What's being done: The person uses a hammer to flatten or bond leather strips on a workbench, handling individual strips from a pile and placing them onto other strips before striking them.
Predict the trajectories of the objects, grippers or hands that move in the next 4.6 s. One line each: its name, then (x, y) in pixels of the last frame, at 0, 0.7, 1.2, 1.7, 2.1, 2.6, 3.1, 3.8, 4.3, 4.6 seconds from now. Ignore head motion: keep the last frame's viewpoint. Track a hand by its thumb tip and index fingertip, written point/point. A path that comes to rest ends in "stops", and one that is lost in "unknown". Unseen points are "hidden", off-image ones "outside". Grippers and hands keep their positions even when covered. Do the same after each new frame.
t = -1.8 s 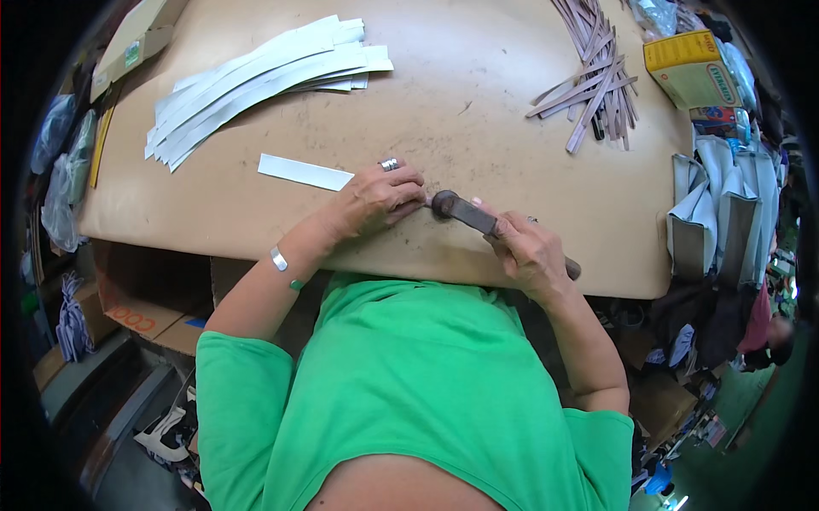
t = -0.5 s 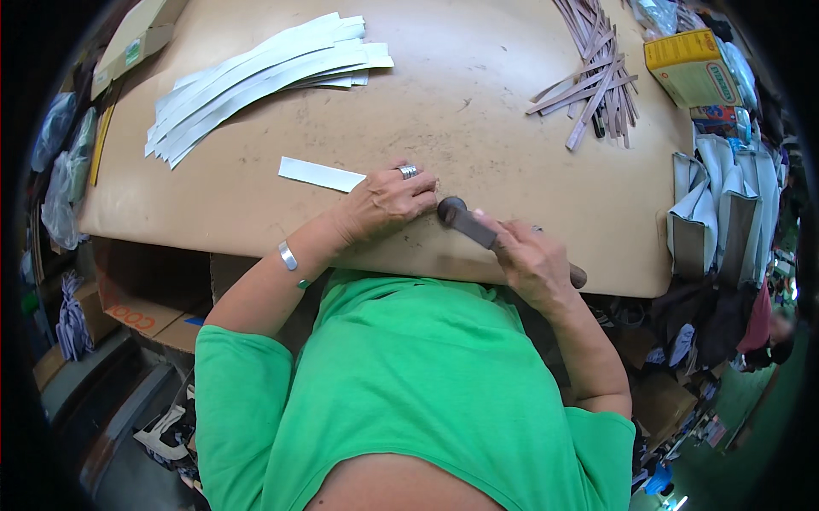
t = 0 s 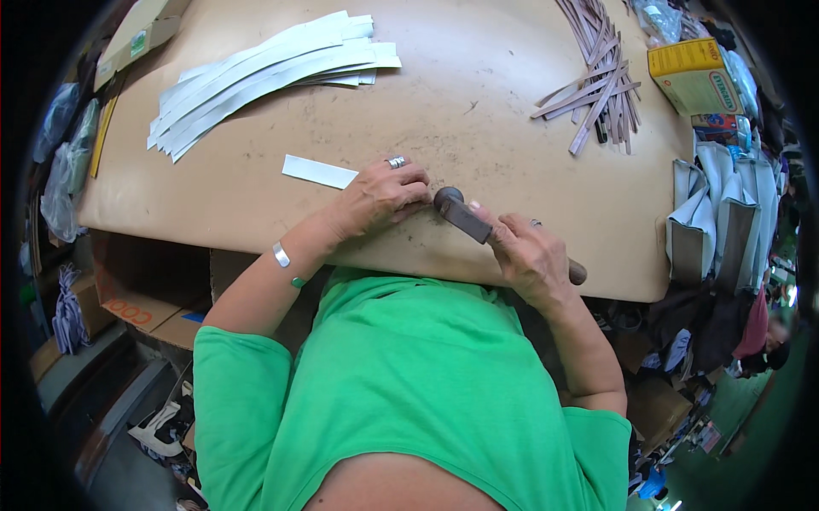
hammer with wooden handle: (490, 231) (521, 238) (518, 233) (503, 229) (544, 232) (534, 235) (527, 232) (512, 234) (527, 232) (518, 234)
mauve leather strip with white backing: (407, 190) (436, 207) (438, 205) (434, 205) (462, 205) (473, 199) stops
left hand: (419, 205)/(424, 201) (441, 212)/(444, 202) (441, 210)/(442, 203) (425, 210)/(427, 204) (454, 210)/(453, 203) (462, 207)/(471, 197) (454, 206)/(458, 197) stops
right hand: (495, 239)/(472, 204) (519, 245)/(509, 211) (516, 241)/(500, 206) (505, 240)/(487, 203) (536, 240)/(535, 202) (523, 241)/(532, 203) (517, 238)/(525, 199) (511, 243)/(507, 201) (519, 240)/(524, 216) (512, 241)/(514, 203)

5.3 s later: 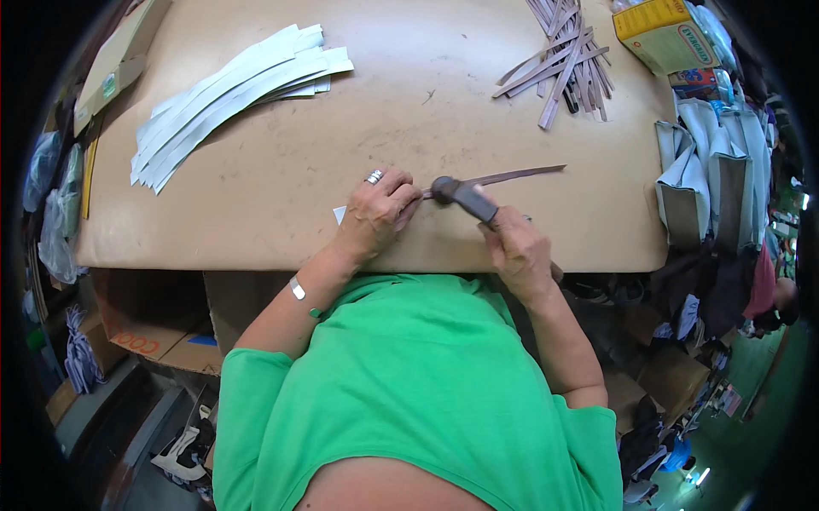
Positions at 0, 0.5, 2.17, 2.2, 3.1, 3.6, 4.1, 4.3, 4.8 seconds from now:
hammer with wooden handle: (491, 218) (504, 226) (475, 208) (474, 208) (442, 210) (431, 203) (419, 201) (412, 202) (394, 203)
mauve leather strip with white backing: (445, 189) (452, 200) (432, 198) (432, 199) (428, 197) (421, 196) (418, 198) stops
left hand: (416, 198)/(416, 194) (419, 204)/(424, 194) (387, 197)/(387, 190) (386, 196)/(386, 190) (376, 196)/(378, 189) (365, 194)/(366, 186) (353, 194)/(354, 189) (352, 195)/(351, 188) (344, 194)/(343, 187)
right hand: (488, 225)/(477, 190) (500, 230)/(488, 198) (478, 217)/(454, 184) (478, 216)/(454, 183) (460, 214)/(419, 186) (447, 210)/(411, 179) (438, 207)/(398, 177) (432, 208)/(391, 179) (415, 208)/(375, 176)

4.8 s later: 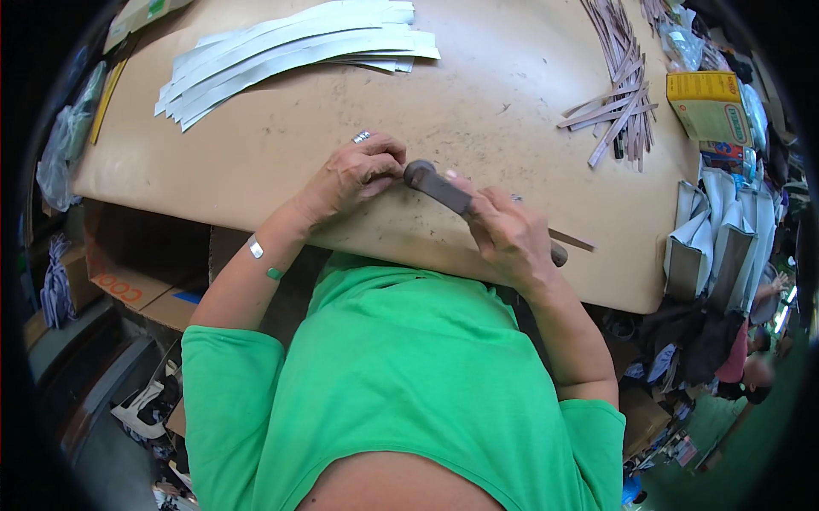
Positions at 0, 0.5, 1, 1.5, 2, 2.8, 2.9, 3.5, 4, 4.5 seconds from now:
hammer with wooden handle: (473, 210) (471, 213) (601, 262) (600, 251) (600, 253) (601, 245) stops
mauve leather strip with white backing: (470, 201) (496, 211) (529, 232) (669, 130) (624, 132) stops
mauve leather strip with white backing: hidden hidden hidden hidden (312, 30) (238, 46) (180, 67) (224, 74) (404, 151) (425, 152)
left hand: (393, 181)/(396, 174) (368, 145)/(376, 133) (490, 230)/(523, 215) (656, 146)/(670, 129) (429, 52)/(439, 44) (217, 18)/(227, 20) (119, 58)/(129, 51) (286, 100)/(294, 88) (445, 167)/(448, 155) (497, 199)/(507, 188)
right hand: (468, 214)/(446, 174) (450, 219)/(423, 177) (601, 240)/(606, 220) (593, 236)/(598, 219) (594, 234)/(607, 215) (357, 68)/(353, 35) (360, 71)/(356, 36) (368, 92)/(372, 66) (505, 186)/(501, 173) (523, 190)/(527, 164)

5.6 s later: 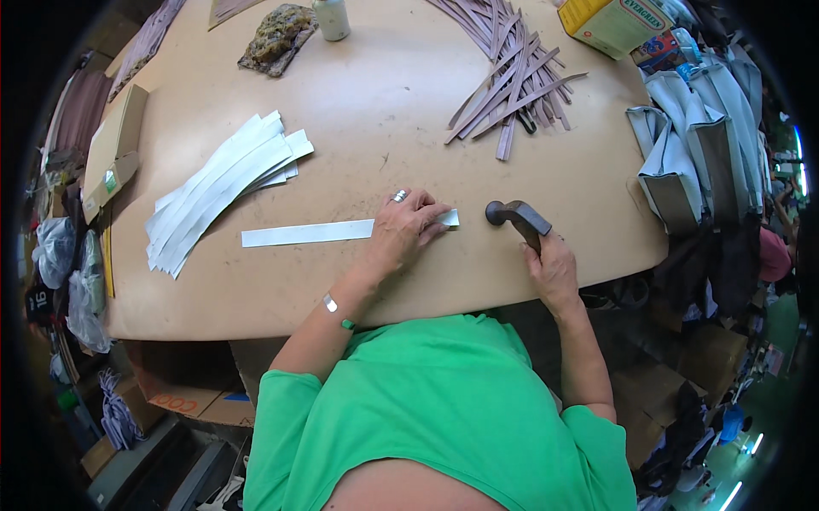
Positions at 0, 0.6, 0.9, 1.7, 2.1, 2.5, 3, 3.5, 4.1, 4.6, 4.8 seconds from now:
hammer with wooden handle: (540, 243) (517, 255) (516, 254) (504, 247) (502, 244) (496, 245) (496, 242) (489, 243) (476, 243) (508, 240) (507, 243)
mauve leather strip with white backing: (352, 230) (351, 230) (352, 229) (351, 230) (350, 230) (349, 229) (347, 229) (345, 229) (344, 232) (369, 234) (370, 234)
left hand: (440, 227)/(445, 214) (447, 223)/(445, 215) (448, 223)/(445, 220) (444, 226)/(445, 221) (444, 223)/(444, 219) (434, 225)/(435, 220) (420, 226)/(422, 220) (412, 226)/(410, 219) (407, 228)/(402, 224) (432, 226)/(429, 224) (432, 226)/(428, 224)
right hand: (526, 248)/(533, 220) (503, 259)/(507, 220) (502, 257)/(505, 220) (493, 252)/(492, 209) (492, 248)/(490, 207) (490, 248)/(485, 210) (488, 249)/(482, 209) (482, 248)/(472, 206) (474, 247)/(462, 211) (499, 245)/(498, 207) (499, 246)/(501, 207)

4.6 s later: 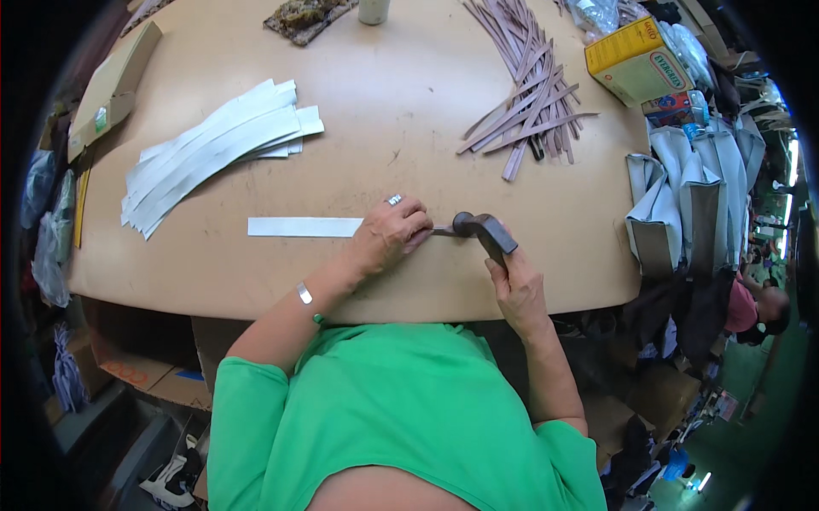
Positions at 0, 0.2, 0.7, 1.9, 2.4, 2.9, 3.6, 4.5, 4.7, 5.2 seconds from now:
hammer with wooden handle: (503, 258) (503, 261) (493, 260) (473, 257) (463, 259) (487, 272) (475, 267) (464, 253) (455, 255) (465, 270)
mauve leather strip with white backing: (361, 227) (362, 228) (363, 227) (358, 228) (360, 226) (377, 229) (383, 228) (382, 229) (380, 231) (399, 235)
left hand: (426, 231)/(423, 228) (426, 231)/(423, 228) (429, 232)/(425, 228) (402, 231)/(401, 226) (390, 230)/(389, 225) (410, 236)/(410, 232) (404, 237)/(402, 232) (380, 231)/(379, 228) (380, 231)/(377, 230) (403, 242)/(400, 237)
right hand: (489, 261)/(497, 225) (490, 263)/(501, 225) (479, 260)/(487, 221) (464, 260)/(460, 219) (454, 261)/(448, 221) (472, 272)/(469, 231) (466, 267)/(455, 226) (452, 262)/(446, 219) (447, 262)/(437, 220) (458, 273)/(451, 234)

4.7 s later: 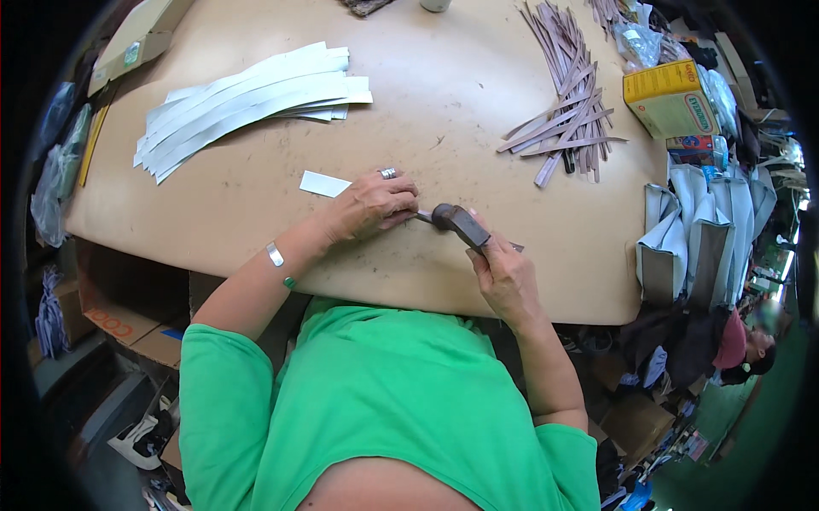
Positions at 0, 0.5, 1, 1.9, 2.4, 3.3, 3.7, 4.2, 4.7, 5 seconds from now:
hammer with wooden handle: (482, 248) (489, 264) (486, 261) (498, 263) (483, 250) (459, 249) (458, 238) (449, 234) (441, 231) (435, 232)
mauve leather strip with white backing: (409, 212) (426, 220) (427, 222) (426, 221) (425, 220) (426, 219) (422, 217) (416, 217) (411, 217) (409, 217)
left hand: (409, 212)/(407, 210) (429, 227)/(427, 222) (412, 225)/(421, 221) (415, 220)/(417, 214) (404, 218)/(403, 212) (392, 213)/(394, 207) (388, 210)/(389, 204) (378, 210)/(380, 204) (370, 206)/(372, 201) (358, 206)/(359, 199)
right hand: (472, 253)/(472, 210) (480, 266)/(482, 226) (480, 266)/(483, 228) (480, 262)/(485, 220) (475, 258)/(468, 216) (455, 249)/(444, 209) (446, 245)/(434, 203) (438, 241)/(423, 200) (435, 238)/(416, 197) (430, 240)/(408, 194)

